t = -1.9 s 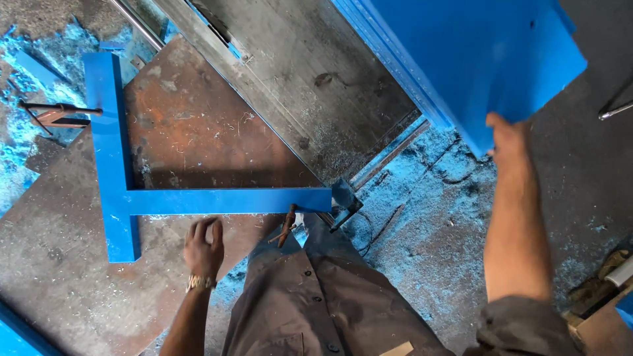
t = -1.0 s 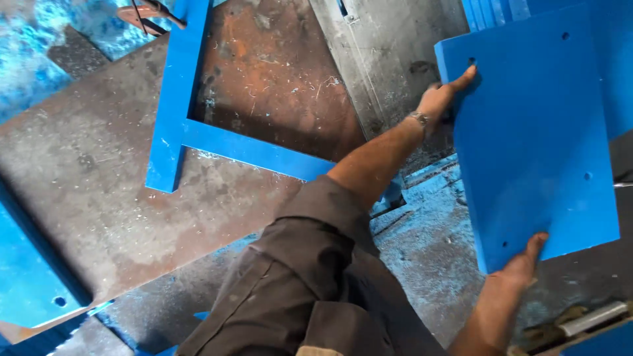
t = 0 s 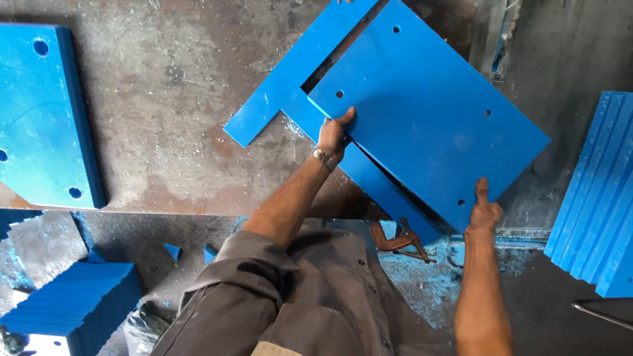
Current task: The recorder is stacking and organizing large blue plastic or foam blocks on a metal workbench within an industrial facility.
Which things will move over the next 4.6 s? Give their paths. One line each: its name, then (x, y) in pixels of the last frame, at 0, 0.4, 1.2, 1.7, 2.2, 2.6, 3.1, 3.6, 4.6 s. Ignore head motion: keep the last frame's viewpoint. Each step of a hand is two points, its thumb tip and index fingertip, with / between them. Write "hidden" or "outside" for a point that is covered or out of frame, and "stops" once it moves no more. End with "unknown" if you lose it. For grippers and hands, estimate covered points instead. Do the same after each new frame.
blue plastic plate with four holes: (427, 114) (416, 104) (416, 99) (411, 97) (411, 98) (410, 97) (406, 97) (406, 99) (408, 105)
left hand: (353, 110)/(348, 106) (346, 111)/(332, 109) (328, 85)/(321, 62) (332, 81)/(302, 33) (333, 82)/(312, 30) (329, 82)/(311, 27) (329, 81)/(309, 24) (329, 81)/(308, 25) (322, 150)/(317, 124)
right hand: (481, 182)/(479, 180) (469, 169)/(462, 168) (462, 163)/(455, 165) (456, 170)/(447, 191) (442, 177)/(449, 194) (437, 178)/(440, 194) (437, 179)/(435, 200) (435, 181)/(435, 202) (368, 293)/(362, 296)

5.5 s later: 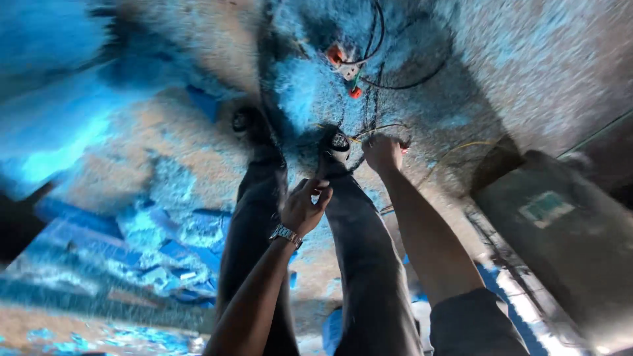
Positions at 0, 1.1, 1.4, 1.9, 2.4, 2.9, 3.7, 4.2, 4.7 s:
red electrical plug with green cord: (355, 93) (356, 94) (351, 94) (346, 96) (343, 96) (34, 262) stops
left hand: (329, 191)/(324, 186) (361, 163)/(359, 154) (361, 161)/(358, 153) (363, 162)/(359, 153) (362, 155)/(358, 147) (337, 166)/(338, 163) outside outside outside
right hand: (363, 141)/(374, 143) (357, 86)/(368, 78) (354, 87)/(364, 77) (350, 89)/(360, 83) (345, 91)/(360, 82) (337, 112)/(357, 98) outside outside outside

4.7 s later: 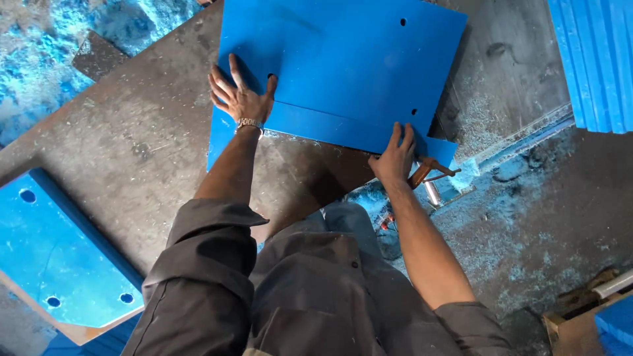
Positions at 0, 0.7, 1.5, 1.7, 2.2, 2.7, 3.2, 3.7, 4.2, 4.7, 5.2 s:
right hand: (371, 157)/(397, 123) (370, 154)/(401, 100) stops

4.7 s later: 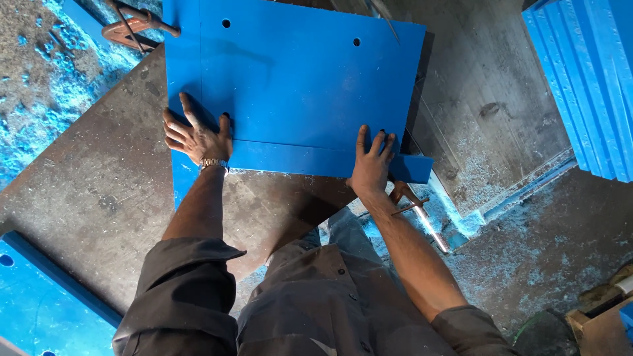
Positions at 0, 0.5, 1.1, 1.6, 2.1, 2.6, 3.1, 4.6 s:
blue plastic plate with four holes: (299, 79) (300, 77) (305, 79) (311, 98) (295, 97) stops
sliding metal saw table with clamped blue guide: (156, 205) (156, 205) (161, 204) (188, 240) (179, 248) hidden hidden hidden
left hand: (226, 119)/(177, 94) (226, 117)/(177, 92) (225, 114)/(180, 94) (313, 235)/(297, 214) (304, 235)/(305, 222) (418, 317)/(417, 312) (414, 282)/(423, 279) (384, 317)/(385, 317)
right hand: (344, 180)/(366, 127) (344, 179)/(367, 126) (359, 160)/(368, 126) (355, 168)/(364, 139) (375, 325)/(379, 311) (412, 352)/(410, 353) (411, 294)/(416, 296) (366, 334)/(366, 334)

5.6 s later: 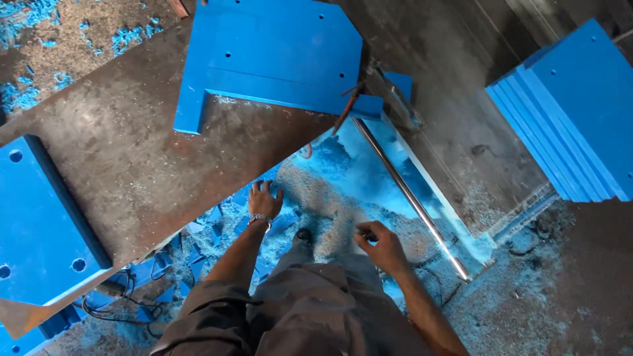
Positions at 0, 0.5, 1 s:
sliding metal saw table with clamped blue guide: (163, 143) (158, 136) (160, 98)
left hand: (284, 191)/(273, 182) (275, 140)/(259, 131) (278, 83)/(265, 71)
right hand: (356, 236)/(359, 227) (352, 27)/(354, 24) outside

